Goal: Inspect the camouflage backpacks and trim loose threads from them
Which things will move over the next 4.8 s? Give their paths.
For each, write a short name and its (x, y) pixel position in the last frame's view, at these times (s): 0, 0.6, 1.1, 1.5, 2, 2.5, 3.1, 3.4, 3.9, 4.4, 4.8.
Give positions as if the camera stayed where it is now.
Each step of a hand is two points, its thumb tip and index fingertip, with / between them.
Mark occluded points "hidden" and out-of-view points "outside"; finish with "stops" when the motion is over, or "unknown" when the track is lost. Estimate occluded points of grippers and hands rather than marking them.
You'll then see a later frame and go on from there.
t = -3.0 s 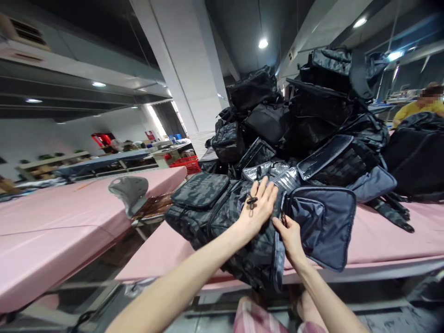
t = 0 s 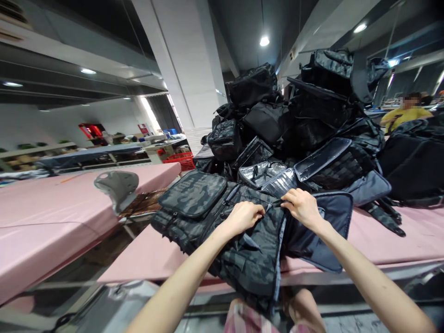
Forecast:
camouflage backpack with gray lining: (237, 233) (236, 234) (236, 234) (239, 237) (241, 241) (242, 242) (242, 244) (245, 243) (246, 245) (245, 249) (244, 249)
small thread snips: (279, 203) (276, 204) (275, 203) (294, 230) (278, 222) (277, 225) (279, 227) (279, 228) (278, 213) (257, 200) (255, 201)
left hand: (260, 216)/(264, 216) (259, 216)/(264, 216) (258, 217)/(263, 216) (263, 215)/(260, 214) (248, 196)/(246, 195) (250, 201)/(249, 203) (250, 199)/(249, 201) (250, 200)/(250, 203) (241, 199)/(243, 200) stops
right hand: (282, 202)/(283, 201) (280, 203)/(281, 202) (281, 201)/(282, 202) (290, 234)/(293, 222) (281, 221)/(273, 214) (281, 223)/(273, 215) (280, 223)/(273, 216) (280, 223)/(273, 217) (283, 213)/(273, 209) (255, 200)/(256, 199) (254, 200)/(256, 201)

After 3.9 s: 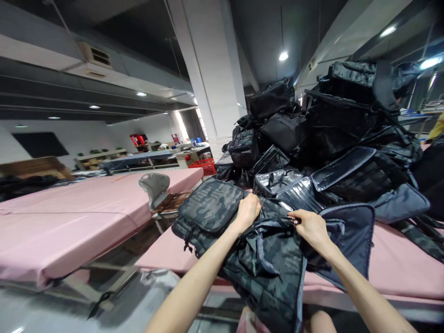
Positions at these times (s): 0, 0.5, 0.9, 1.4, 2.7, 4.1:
small thread snips: (292, 219) (272, 205) (270, 205) (272, 203) (279, 195) (250, 184)
left hand: (257, 202)/(258, 204) (255, 203)/(257, 206) (255, 203)/(258, 206) (254, 200)/(258, 204) (204, 222)/(208, 215) unknown
right hand: (297, 220)/(288, 215) (270, 205)/(271, 204) (269, 204)/(271, 206) (274, 203)/(275, 207) (276, 197)/(279, 197) (241, 189)/(243, 185)

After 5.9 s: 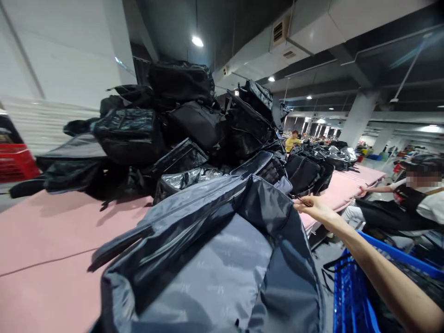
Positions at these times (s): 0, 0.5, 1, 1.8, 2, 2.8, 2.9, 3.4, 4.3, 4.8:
camouflage backpack with gray lining: (219, 264) (188, 245) (156, 290) (159, 292) (167, 281) (161, 286) (161, 286) (165, 282) stops
small thread snips: (300, 201) (303, 208) (239, 187) (163, 205) (168, 187) (153, 201) (153, 201) (159, 198) (156, 193) (160, 195)
right hand: (295, 207)/(301, 211) (296, 221)/(298, 224) (237, 190)/(237, 190) (177, 203)/(167, 202) (163, 200)/(166, 204) (162, 194)/(169, 199) (162, 193)/(170, 198) (163, 197)/(175, 194) (164, 194)/(169, 190) (171, 190)/(175, 193)

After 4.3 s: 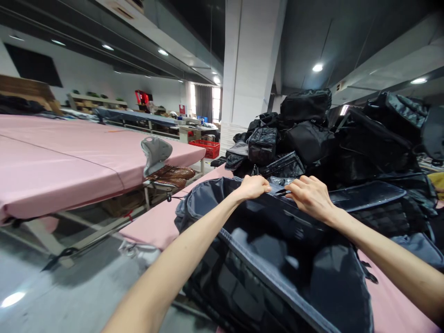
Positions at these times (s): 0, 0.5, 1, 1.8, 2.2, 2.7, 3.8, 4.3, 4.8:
camouflage backpack with gray lining: (274, 257) (273, 259) (273, 258) (272, 258) (271, 262) (279, 261) (272, 257) (269, 266) (268, 267)
small thread snips: (282, 191) (285, 194) (284, 195) (280, 195) (289, 200) (297, 200) (259, 190) (249, 197) (249, 199)
left hand: (271, 188)/(268, 194) (270, 189)/(267, 195) (270, 189)/(267, 194) (270, 192)/(270, 195) (278, 204)/(276, 205) (256, 211)/(257, 211) (238, 191)/(241, 194) (232, 207)/(236, 210) (232, 206)/(237, 210)
right hand: (287, 194)/(290, 193) (293, 194)/(292, 197) (291, 196)/(294, 200) (284, 195)/(286, 194) (295, 202)/(299, 201) (299, 202)/(302, 201) (260, 188)/(260, 190) (250, 202)/(248, 199) (252, 201)/(251, 199)

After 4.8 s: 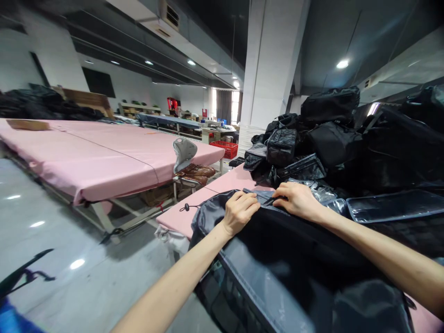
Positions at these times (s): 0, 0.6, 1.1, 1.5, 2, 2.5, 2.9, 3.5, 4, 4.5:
camouflage backpack with gray lining: (291, 266) (296, 265) (296, 266) (296, 267) (297, 271) (295, 272) (296, 271) (293, 280) (301, 297) (305, 301)
small thread snips: (272, 199) (276, 203) (277, 201) (273, 203) (290, 201) (280, 207) (283, 205) (331, 218) (331, 221) (329, 225)
left hand: (256, 204)/(261, 208) (261, 206)/(263, 207) (259, 204)/(261, 206) (258, 205)/(262, 206) (258, 204)/(262, 205) (257, 205)/(261, 206) (256, 203)/(259, 204) (319, 244)/(308, 247) outside (212, 286)/(211, 285)
right hand: (275, 200)/(274, 199) (278, 204)/(278, 203) (275, 204)/(274, 201) (276, 205)/(274, 204) (292, 203)/(289, 201) (279, 207)/(277, 209) (283, 204)/(282, 207) (327, 223)/(329, 225) (332, 226)/(327, 223) (332, 227)/(323, 223)

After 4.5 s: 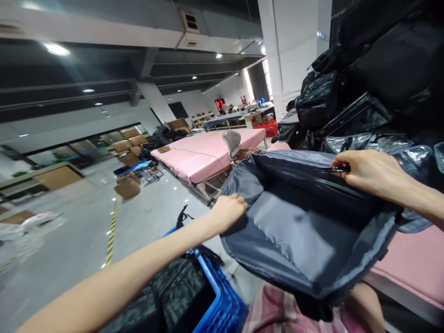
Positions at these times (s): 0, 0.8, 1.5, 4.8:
camouflage backpack with gray lining: (305, 227) (303, 238) (348, 239) (309, 310)
small thread snips: (337, 168) (347, 187) (385, 149) hidden
left hand: (240, 212)/(241, 213) (285, 271)/(294, 294) (333, 219)/(342, 213) unknown
right hand: (338, 169)/(333, 168) (348, 189)/(334, 183) (395, 150)/(381, 144) outside

